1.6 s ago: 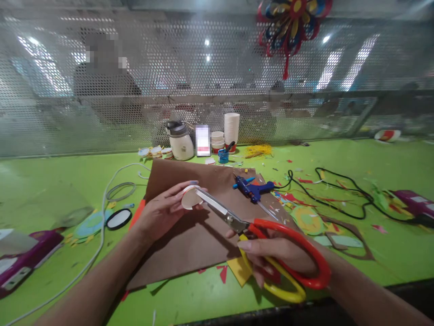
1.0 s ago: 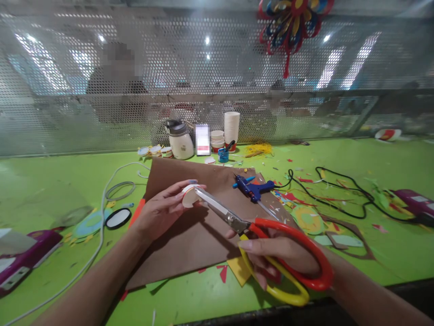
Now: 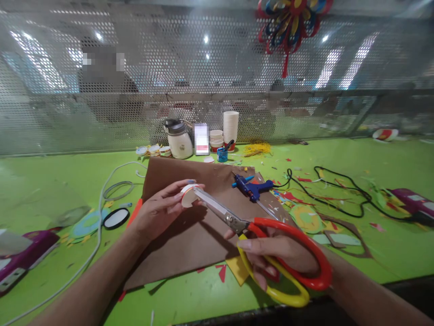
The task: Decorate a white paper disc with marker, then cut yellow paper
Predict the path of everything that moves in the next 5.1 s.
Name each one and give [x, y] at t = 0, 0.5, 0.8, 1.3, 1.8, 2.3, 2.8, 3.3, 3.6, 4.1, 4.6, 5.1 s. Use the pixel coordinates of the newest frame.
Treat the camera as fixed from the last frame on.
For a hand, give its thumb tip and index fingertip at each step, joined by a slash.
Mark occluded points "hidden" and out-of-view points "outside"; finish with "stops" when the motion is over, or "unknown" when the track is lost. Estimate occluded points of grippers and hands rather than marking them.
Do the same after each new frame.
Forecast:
large scissors with red and yellow handles: [246, 228] [246, 228] [246, 228] [244, 230] [246, 229] [247, 231] [246, 231] [247, 232] [246, 231] [248, 232] [247, 234] [250, 236]
right hand: [238, 244]/[263, 269] [239, 246]/[237, 260] [238, 246]/[225, 247] [236, 244]/[226, 246] [239, 246]/[226, 245] [238, 244]/[228, 249] [238, 249]/[253, 271] [237, 247]/[263, 272] [236, 247]/[264, 273] [240, 249]/[259, 269] [241, 255]/[264, 273] [240, 251]/[259, 272]

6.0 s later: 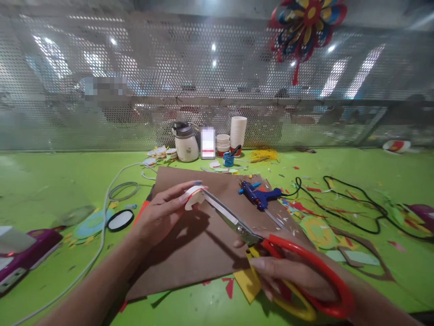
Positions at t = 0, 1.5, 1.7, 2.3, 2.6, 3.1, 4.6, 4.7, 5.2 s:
white and red paper cup base: [195, 197] [198, 198] [198, 198] [198, 198] [198, 197] [195, 194] [188, 204] stops
large scissors with red and yellow handles: [260, 243] [252, 250] [252, 251] [253, 251] [254, 248] [257, 233] [258, 253] stops
left hand: [190, 195]/[198, 184] [205, 211]/[200, 187] [207, 210]/[199, 187] [208, 210]/[201, 188] [205, 207]/[202, 186] [200, 202]/[197, 180] [183, 190]/[199, 205] stops
right hand: [252, 265]/[259, 287] [249, 261]/[228, 242] unknown

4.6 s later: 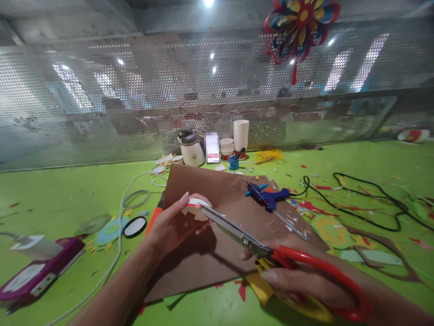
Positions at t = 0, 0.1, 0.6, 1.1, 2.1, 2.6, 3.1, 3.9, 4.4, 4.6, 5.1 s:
white and red paper cup base: [197, 208] [197, 209] [197, 209] [197, 209] [196, 207] [193, 202] [197, 201] [195, 199] [196, 199] [198, 201] [195, 197]
large scissors with red and yellow handles: [268, 254] [268, 254] [267, 255] [268, 255] [267, 257] [272, 237] [268, 239] [265, 251] [265, 252] [269, 237] [264, 233]
left hand: [191, 194]/[208, 209] [192, 195]/[208, 209] [193, 196]/[207, 210] [194, 196]/[208, 210] [193, 196]/[205, 207] [186, 194]/[203, 195] [188, 198]/[202, 189] stops
right hand: [266, 281]/[273, 298] [266, 280]/[273, 300] [265, 282]/[273, 300] [261, 275]/[282, 292] [264, 285]/[262, 296] [268, 261]/[249, 236] [263, 264]/[251, 243] [260, 271]/[245, 253] [260, 272]/[245, 253] [261, 255]/[260, 264] [259, 253]/[249, 246]

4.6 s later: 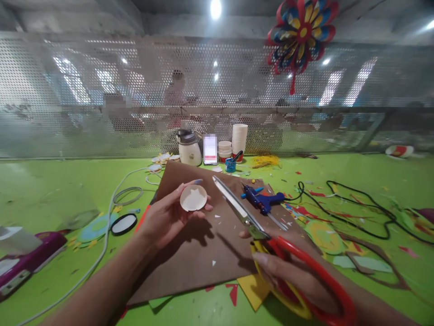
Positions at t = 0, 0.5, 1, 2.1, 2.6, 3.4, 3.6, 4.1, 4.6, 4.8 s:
white and red paper cup base: [193, 198] [191, 194] [188, 192] [185, 191] [183, 192] [183, 191] [185, 191] [190, 193] [195, 196] [196, 194]
large scissors with red and yellow handles: [263, 238] [259, 234] [258, 237] [256, 246] stops
left hand: [186, 186]/[202, 185] [184, 185]/[201, 185] [178, 182]/[196, 184] [175, 181]/[192, 183] [173, 180]/[193, 183] [169, 181]/[192, 183] [172, 180]/[195, 182] [180, 180]/[195, 180] [193, 196]/[196, 182] [199, 202]/[193, 183]
right hand: [255, 256]/[253, 266] [253, 255]/[243, 247] [251, 256]/[258, 277] [251, 264]/[251, 272] [253, 268]/[250, 281] [253, 268]/[242, 252] [254, 268]/[241, 247] [252, 266]/[240, 248] [252, 269]/[240, 248] [253, 269]/[237, 256]

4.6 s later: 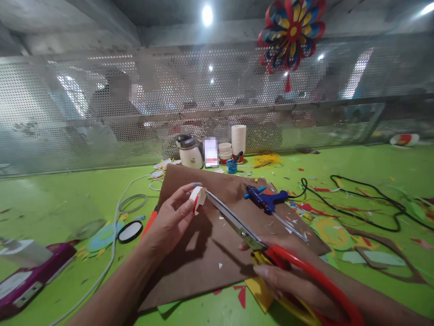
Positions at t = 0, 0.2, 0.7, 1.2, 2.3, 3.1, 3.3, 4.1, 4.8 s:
white and red paper cup base: [197, 199] [198, 197] [200, 201] [199, 201] [199, 202] [198, 206] [199, 205] [200, 205] [204, 207]
left hand: [195, 200]/[198, 186] [202, 205]/[195, 187] [212, 211]/[204, 187] [209, 213]/[198, 185] [206, 211]/[199, 183] [204, 212]/[200, 186] [205, 211]/[200, 186] [207, 211]/[200, 187] [210, 214]/[205, 188]
right hand: [259, 269]/[246, 250] [259, 270]/[243, 257] [259, 267]/[242, 253] [272, 263]/[251, 249] [275, 258]/[252, 232] [280, 253]/[255, 236] [281, 252]/[255, 233] [283, 243]/[257, 230] [286, 243]/[257, 230]

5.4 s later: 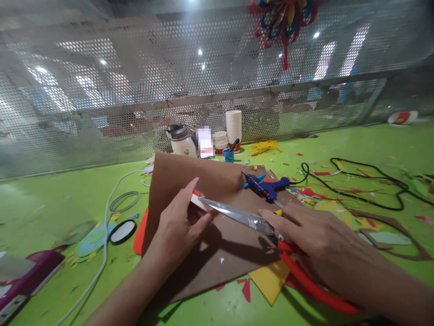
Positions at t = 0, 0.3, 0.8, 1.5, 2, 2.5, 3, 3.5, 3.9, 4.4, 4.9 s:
white and red paper cup base: [201, 202] [201, 202] [201, 203] [200, 202] [199, 195] [190, 199] [190, 205] [190, 212] [190, 215] stops
large scissors with red and yellow handles: [271, 232] [271, 232] [271, 232] [269, 229] [272, 212] [265, 216] [268, 218] [273, 224] stops
left hand: [209, 207]/[201, 180] [210, 208]/[202, 180] [209, 209]/[202, 180] [211, 207]/[201, 182] [207, 203]/[207, 186] [178, 183]/[203, 190] [181, 181]/[204, 201] [183, 182]/[206, 207] [182, 187]/[206, 211] [187, 189]/[206, 213] [186, 188]/[208, 214]
right hand: [290, 230]/[260, 218] [292, 231]/[261, 220] [293, 236]/[267, 229] [285, 238]/[266, 230] [278, 224]/[257, 206] [278, 223]/[254, 202] [277, 225]/[255, 203] [276, 232]/[253, 215] [275, 236]/[253, 222] [285, 228]/[256, 212] [286, 227]/[257, 211]

